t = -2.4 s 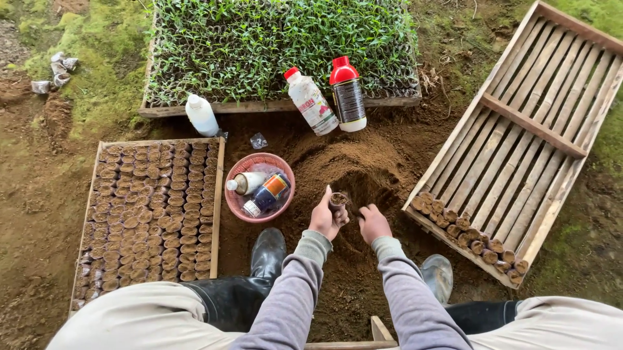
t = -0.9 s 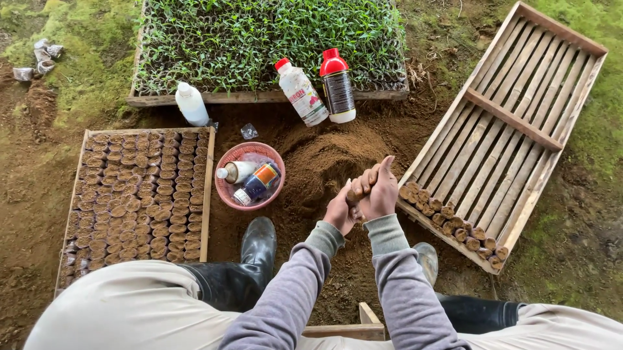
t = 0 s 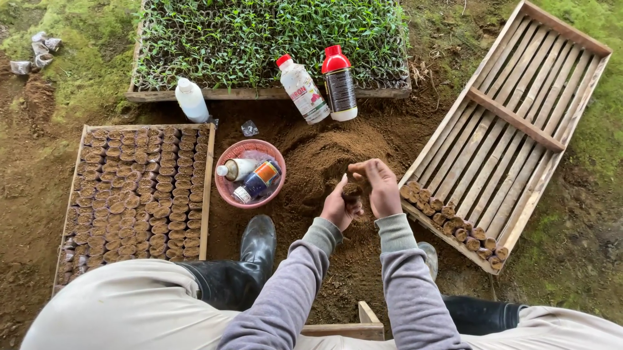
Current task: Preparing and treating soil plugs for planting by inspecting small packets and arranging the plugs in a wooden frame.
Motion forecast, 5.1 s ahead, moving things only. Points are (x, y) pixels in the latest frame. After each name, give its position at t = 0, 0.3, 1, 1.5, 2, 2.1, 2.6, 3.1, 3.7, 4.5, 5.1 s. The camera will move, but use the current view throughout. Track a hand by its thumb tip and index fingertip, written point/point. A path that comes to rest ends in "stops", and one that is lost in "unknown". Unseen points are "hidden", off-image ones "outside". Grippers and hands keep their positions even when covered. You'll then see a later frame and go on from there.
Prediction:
small soil-filled plastic bag: (351, 192) (349, 191) (349, 190) (349, 191) (347, 191) (347, 191) (350, 192) (349, 196) (365, 205) (497, 236) (503, 241)
left hand: (346, 173)/(357, 191) (343, 170)/(354, 189) (347, 170)/(353, 190) (344, 169)/(352, 191) (343, 166)/(352, 191) (343, 168)/(351, 192) (344, 168)/(354, 191) (333, 171)/(360, 189) (352, 179)/(378, 207) (420, 262)/(405, 250) (418, 251)/(405, 241)
right hand: (372, 160)/(360, 170) (342, 184)/(347, 167) (343, 184)/(346, 168) (346, 182)/(348, 168) (347, 179)/(355, 161) (347, 178)/(355, 161) (353, 174)/(355, 164) (345, 203)/(342, 181) (366, 212)/(364, 201) (493, 228)/(498, 224) (498, 236)/(502, 236)

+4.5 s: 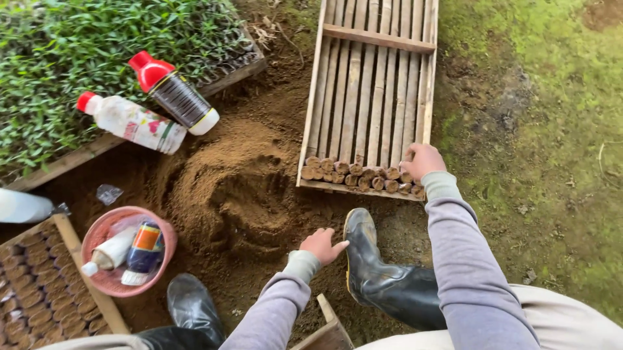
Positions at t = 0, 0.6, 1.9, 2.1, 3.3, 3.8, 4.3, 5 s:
small soil-filled plastic bag: (406, 175) (416, 172) (421, 172) stops
small clear plastic planting bag: hidden hidden hidden hidden hidden (236, 222) (242, 218) (265, 208)
left hand: (347, 241)/(333, 232) (340, 232)/(328, 224) (335, 231)/(324, 223) (322, 221)/(314, 217) (226, 243)/(224, 238) (235, 226)/(229, 219) (242, 227)/(233, 221) (246, 240)/(249, 234)
right hand: (401, 166)/(405, 159) (411, 167)/(416, 165) (405, 156)/(413, 146) (360, 148)/(367, 136) (246, 227)/(244, 223) (235, 219)/(236, 204) (249, 211)/(249, 199) (270, 204)/(270, 196)

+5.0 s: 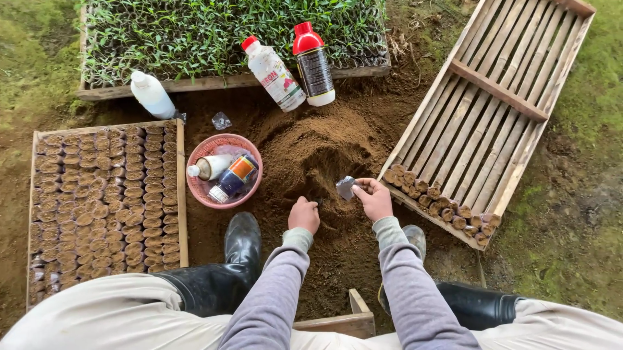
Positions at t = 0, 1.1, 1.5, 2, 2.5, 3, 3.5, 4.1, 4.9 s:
small clear plastic planting bag: (347, 188) (323, 185) (323, 185) (321, 186) (323, 183) (325, 181) (322, 185) (330, 186) (329, 187)
left hand: (314, 209)/(317, 205) (321, 184)/(313, 178) (324, 186)/(318, 178) (316, 184)/(312, 175) (319, 195)/(328, 184) (319, 200)/(327, 186) (320, 191)/(322, 188) (329, 203)/(328, 193) (333, 213)/(331, 192)
right hand: (353, 186)/(356, 179) (327, 192)/(331, 173) (324, 193)/(323, 175) (328, 187)/(330, 170) (331, 184)/(332, 170) (334, 183)/(334, 169) (331, 177)/(330, 169) (333, 182)/(336, 175) (332, 188)/(334, 179)

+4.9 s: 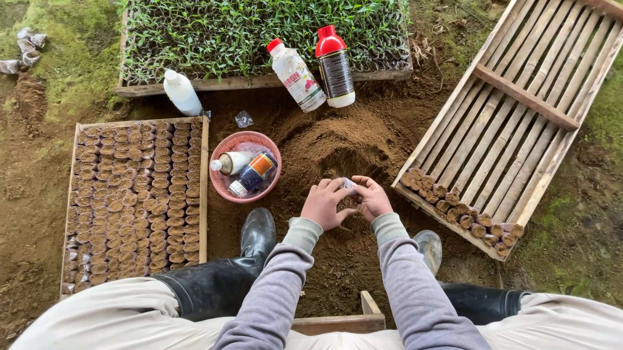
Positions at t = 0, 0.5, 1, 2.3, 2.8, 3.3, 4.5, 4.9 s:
small clear plastic planting bag: (349, 186) (337, 183) (337, 179) (343, 179) (344, 177) (337, 174) (339, 170) (340, 167)
left hand: (352, 211)/(350, 191) (343, 216)/(339, 191) (343, 213)/(338, 187) (341, 199)/(344, 189) (342, 196)/(346, 191) (336, 201)/(337, 184) (336, 196)/(338, 176) (336, 199)/(337, 176)
right hand: (351, 187)/(354, 178) (357, 176)/(358, 168) (340, 158)/(343, 143) (379, 143)/(364, 159) (373, 146)/(359, 166) (365, 145)/(350, 152) (377, 142)/(363, 155) (372, 130)/(354, 149)

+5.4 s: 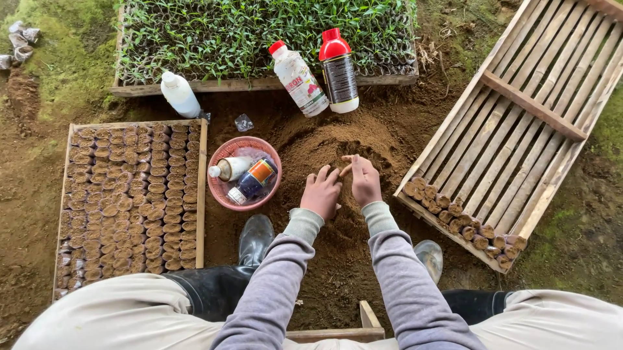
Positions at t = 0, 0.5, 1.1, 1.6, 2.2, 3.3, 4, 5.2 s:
left hand: (338, 208)/(338, 187) (340, 207)/(340, 184) (345, 207)/(341, 182) (350, 207)/(344, 182) (348, 207)/(343, 183) (346, 209)/(342, 182) (347, 208)/(342, 185) (343, 185)/(336, 179)
right hand: (356, 153)/(340, 173) (360, 161)/(350, 168) (348, 194)/(351, 188) (378, 152)/(366, 160) (371, 144)/(349, 164) (353, 201)/(354, 194) (359, 184)/(345, 174) (349, 184)/(355, 176)

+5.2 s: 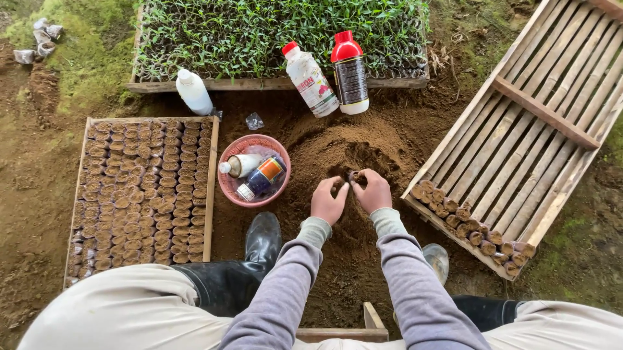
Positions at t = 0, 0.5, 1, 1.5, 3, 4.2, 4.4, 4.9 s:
small clear plastic planting bag: (350, 179) (344, 189) (344, 189) (338, 190) (340, 186) (338, 188) (341, 189) (346, 189)
left hand: (346, 185)/(340, 179) (337, 168)/(348, 187) (335, 167)/(347, 165) (326, 162)/(340, 180) (332, 166)/(352, 172) (327, 167)/(344, 188) (328, 166)/(349, 187) (342, 166)/(360, 171)
right hand: (352, 184)/(358, 176) (347, 195)/(351, 181) (341, 198)/(343, 190) (330, 204)/(330, 179) (334, 192)/(343, 170) (356, 183)/(358, 175) (351, 188)/(346, 177) (346, 178)/(348, 163)

